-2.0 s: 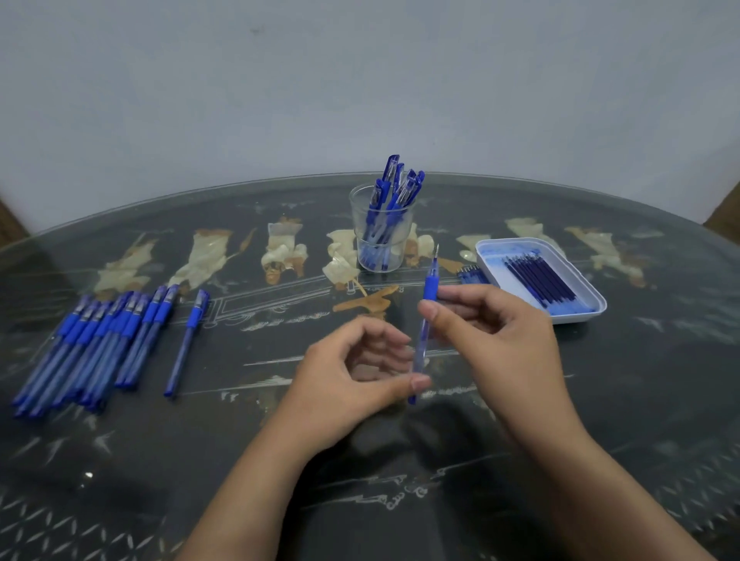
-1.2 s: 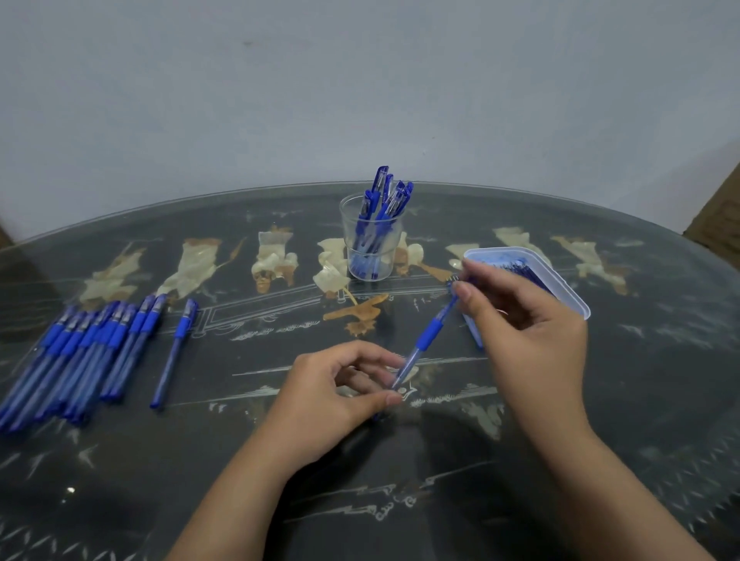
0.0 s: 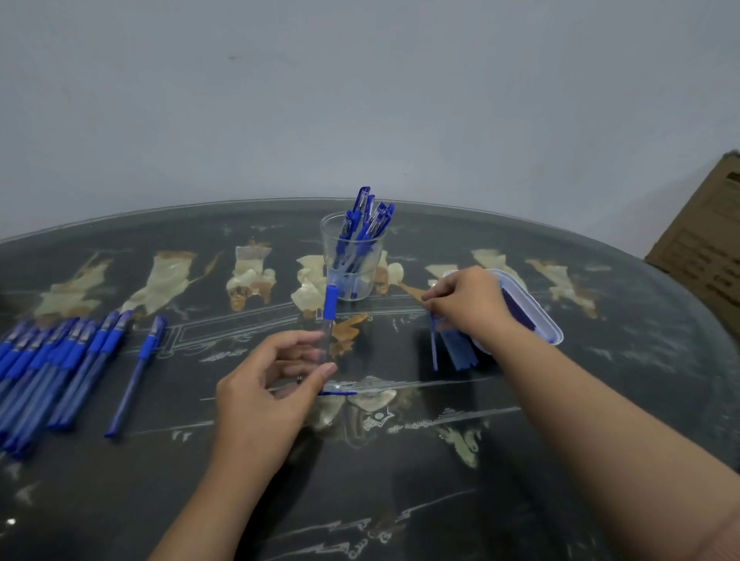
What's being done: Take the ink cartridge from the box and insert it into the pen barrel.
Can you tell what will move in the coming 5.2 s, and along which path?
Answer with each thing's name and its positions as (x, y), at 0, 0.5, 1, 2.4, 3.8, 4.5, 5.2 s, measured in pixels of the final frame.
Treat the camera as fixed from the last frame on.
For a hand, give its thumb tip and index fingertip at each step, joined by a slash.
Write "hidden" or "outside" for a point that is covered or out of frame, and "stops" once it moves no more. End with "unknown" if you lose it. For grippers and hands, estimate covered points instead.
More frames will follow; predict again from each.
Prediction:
blue pen with clear barrel: (327, 333) (328, 334) (329, 334) (329, 329) (324, 318) (341, 335) (353, 346)
dark blue ink cartridge: hidden hidden hidden hidden (479, 282) (439, 270) (452, 267)
left hand: (334, 376)/(325, 342) (334, 378)/(325, 345) (336, 380)/(326, 345) (335, 377)/(329, 343) (329, 357)/(323, 325) (327, 366)/(339, 335) (328, 371)/(351, 342)
right hand: (429, 308)/(424, 308) (435, 313)/(421, 312) (440, 310)/(422, 306) (496, 321)/(481, 299) (493, 303)/(491, 272) (425, 280)/(429, 257) (443, 273)/(451, 255)

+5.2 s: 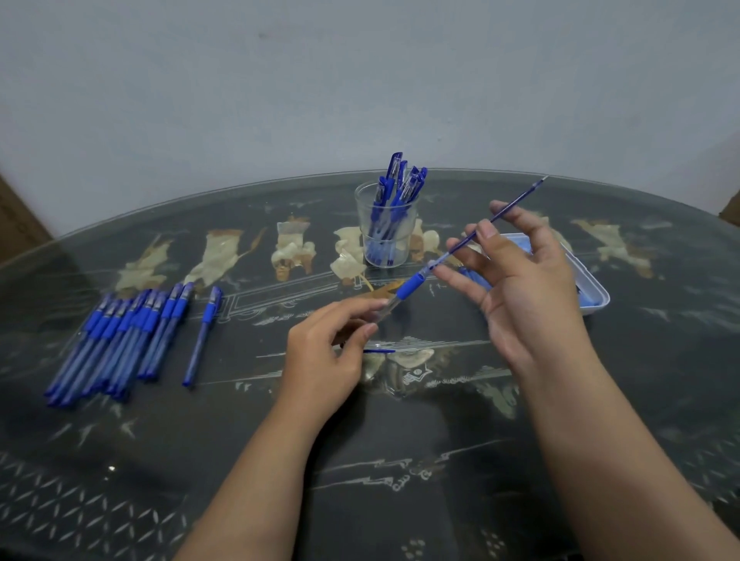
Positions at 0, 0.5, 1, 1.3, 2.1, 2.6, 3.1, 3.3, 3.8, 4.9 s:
blue pen with clear barrel: (390, 307) (382, 298) (350, 266) (337, 266) (347, 287) stops
dark blue ink cartridge: (486, 223) (424, 237) (352, 258) (338, 258) hidden hidden hidden hidden hidden hidden
small silver pen tip cone: hidden hidden (343, 345) (341, 343) (372, 227) (370, 239) (371, 251) (370, 252) (362, 243) (366, 237)
left hand: (367, 331)/(387, 301) (366, 325)/(379, 294) (341, 298)/(350, 267) (331, 297)/(336, 267) (331, 314)/(344, 288) (332, 318)/(347, 288) (334, 318)/(351, 289) (337, 319)/(352, 291) (336, 317)/(349, 290) (339, 318)/(351, 284)
right hand: (476, 230)/(485, 211) (414, 252)/(403, 251) (373, 286)/(364, 275) (345, 332)/(342, 317) (387, 228)/(384, 229) (385, 241)/(382, 242) (380, 256)/(377, 253) (371, 252)/(383, 254) (367, 250)/(377, 228) (370, 251)/(375, 245)

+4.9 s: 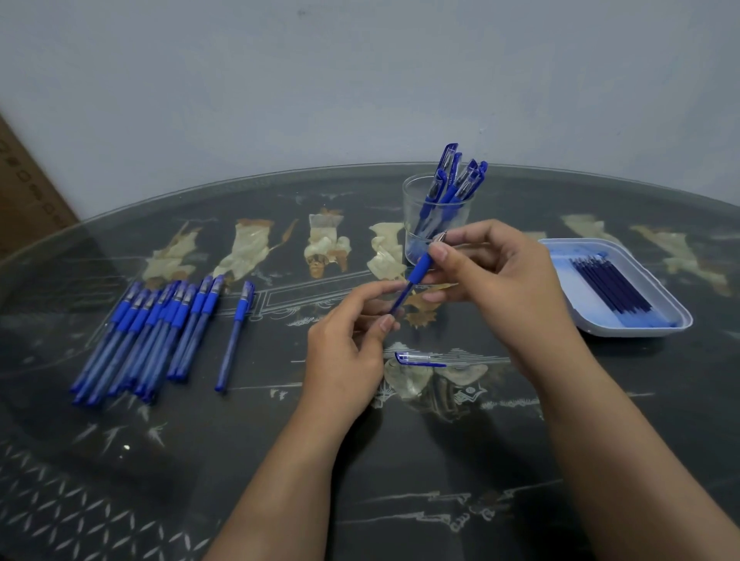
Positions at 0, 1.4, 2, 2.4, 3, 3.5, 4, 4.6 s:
blue pen with clear barrel: (406, 291) (394, 284) (417, 300) (418, 295) (419, 282) (505, 85) (448, 201) (448, 210)
clear pen cap with blue clip: (421, 361) (465, 283) (473, 231) (446, 242) (450, 232) (570, 12) (462, 167) hidden
small silver pen tip cone: (437, 239) (407, 232) hidden hidden hidden hidden hidden hidden
left hand: (385, 325)/(404, 290) (381, 322)/(394, 264) (387, 330)/(419, 277) (395, 333)/(414, 278) (395, 326)/(404, 284) (362, 323)/(348, 290) stops
right hand: (433, 255)/(439, 248) (459, 290)/(454, 274) (469, 231)/(472, 206) (441, 253)/(438, 238) (444, 243)/(445, 216) (575, 28)/outside (461, 154)/(454, 145) (473, 160)/(463, 143)

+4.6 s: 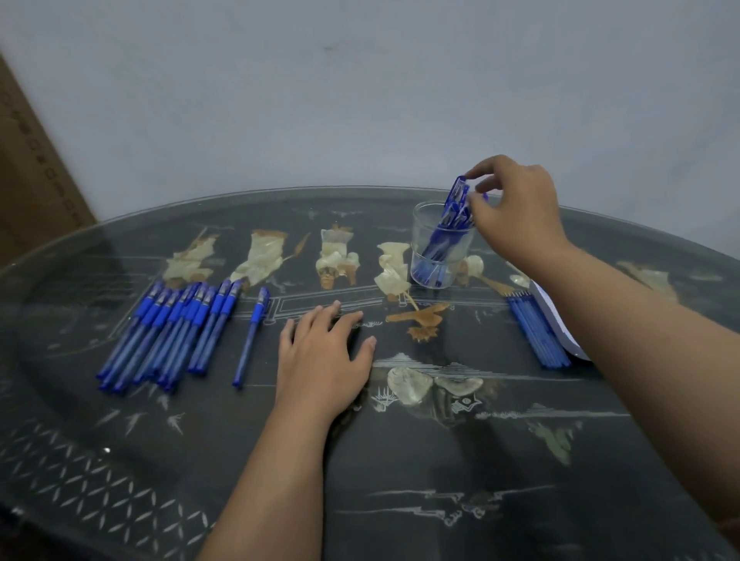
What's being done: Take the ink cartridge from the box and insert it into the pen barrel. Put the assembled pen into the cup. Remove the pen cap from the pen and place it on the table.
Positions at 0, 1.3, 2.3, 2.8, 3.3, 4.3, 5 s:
blue pen with clear barrel: (251, 337) (296, 334) (482, 375) (476, 381) (482, 380) (482, 378) (485, 374)
clear pen cap with blue clip: (262, 298) (274, 308) (438, 369) (444, 375) (450, 373) stops
left hand: (371, 334)/(359, 305) (200, 354)/(189, 316) (429, 371)/(447, 347) (435, 372)/(456, 355) (441, 376)/(457, 373) (428, 373)/(449, 377) (446, 366)/(458, 363)
right hand: (479, 193)/(470, 178) (307, 347)/(302, 324) (504, 389)/(475, 374) (476, 382)/(461, 364) (484, 379)/(471, 362) (491, 374)/(473, 361) (483, 373)/(473, 358)

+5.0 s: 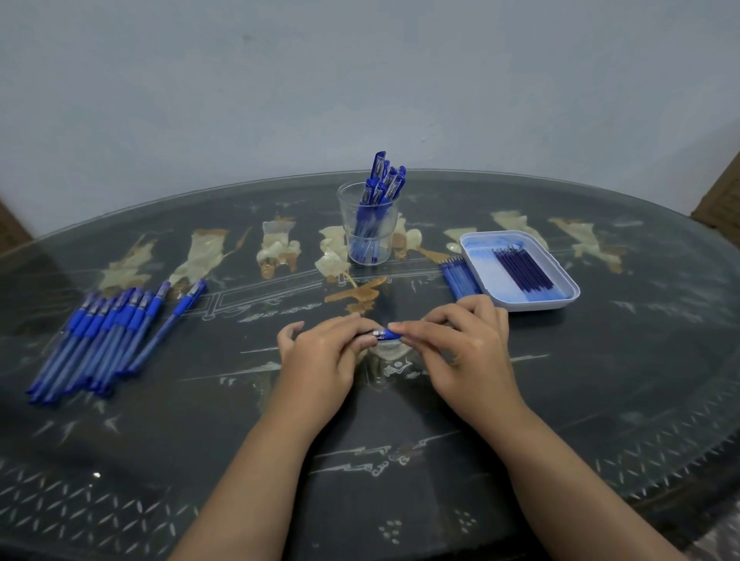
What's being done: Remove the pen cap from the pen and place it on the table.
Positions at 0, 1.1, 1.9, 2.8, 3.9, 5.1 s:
clear pen cap with blue clip: (372, 334) (351, 331) (349, 338) stops
small silver pen tip cone: hidden (385, 323) (375, 331) (374, 327) (372, 329) (358, 325)
left hand: (372, 334)/(383, 329) (345, 316)/(356, 324) (377, 334)/(376, 334) (383, 334)/(379, 324) (378, 338)/(375, 315) (358, 318)/(355, 335)

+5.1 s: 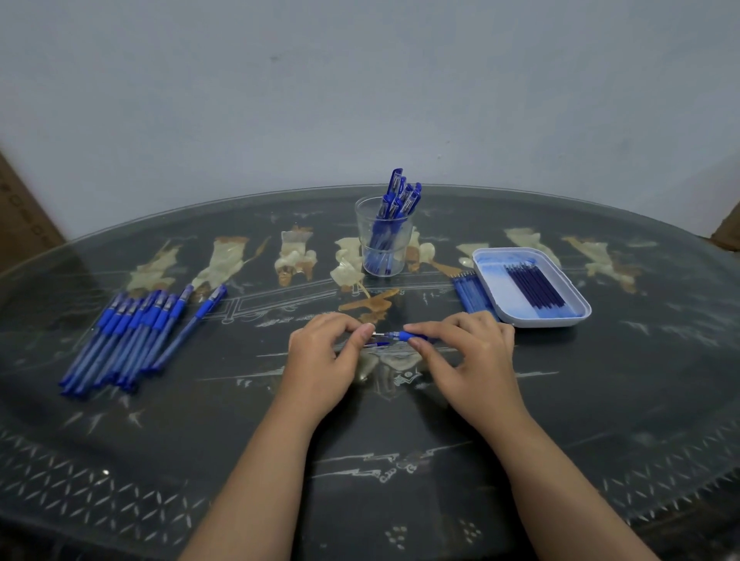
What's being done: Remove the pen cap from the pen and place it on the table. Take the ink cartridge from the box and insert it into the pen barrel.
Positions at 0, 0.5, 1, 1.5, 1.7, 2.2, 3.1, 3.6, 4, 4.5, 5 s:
blue pen with clear barrel: (419, 338) (424, 339) (424, 340) (422, 312) (390, 333) (379, 329) (378, 336) (348, 284) stops
pale blue ink cartridge: hidden hidden hidden hidden hidden hidden (414, 291) (472, 232) (463, 305) (463, 313) (467, 311)
small silver pen tip cone: (371, 334) (353, 352) hidden hidden hidden hidden hidden hidden hidden hidden hidden
left hand: (371, 328)/(368, 344) (352, 362)/(359, 356) (357, 364)/(370, 355) (369, 353)/(359, 331) (394, 366)/(374, 326) (379, 354)/(379, 318) (374, 353)/(380, 319) (353, 302)/(349, 270) (345, 296)/(341, 268) stops
right hand: (413, 341)/(406, 330) (416, 341)/(410, 329) (418, 341)/(411, 330) (417, 310)/(413, 302) (386, 311)/(386, 300) (406, 298)/(402, 286) (426, 276)/(438, 251) (478, 217)/(481, 186) (456, 286)/(454, 271) (449, 295)/(447, 277) (459, 293)/(448, 276)

